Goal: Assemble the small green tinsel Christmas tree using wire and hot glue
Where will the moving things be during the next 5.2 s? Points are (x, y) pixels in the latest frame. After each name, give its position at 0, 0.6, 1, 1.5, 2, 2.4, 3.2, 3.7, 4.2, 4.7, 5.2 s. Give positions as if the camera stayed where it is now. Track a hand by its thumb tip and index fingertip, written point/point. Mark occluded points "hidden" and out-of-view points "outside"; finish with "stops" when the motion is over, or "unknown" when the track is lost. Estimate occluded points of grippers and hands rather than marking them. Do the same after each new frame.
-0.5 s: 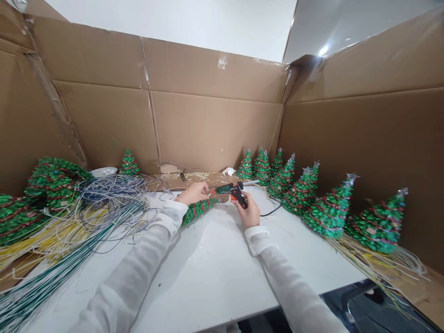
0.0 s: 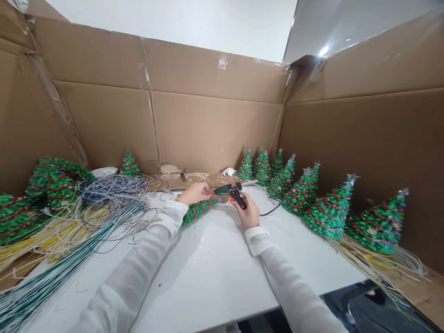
small green tinsel Christmas tree: (196, 209) (196, 210) (195, 210) (195, 209) (194, 209) (194, 209) (188, 199) stops
left hand: (208, 198)/(209, 193) (209, 198)/(209, 194) (209, 198)/(209, 194) (208, 197)/(209, 194) (205, 199)/(209, 196) (206, 198)/(207, 199) (209, 207)/(206, 209) stops

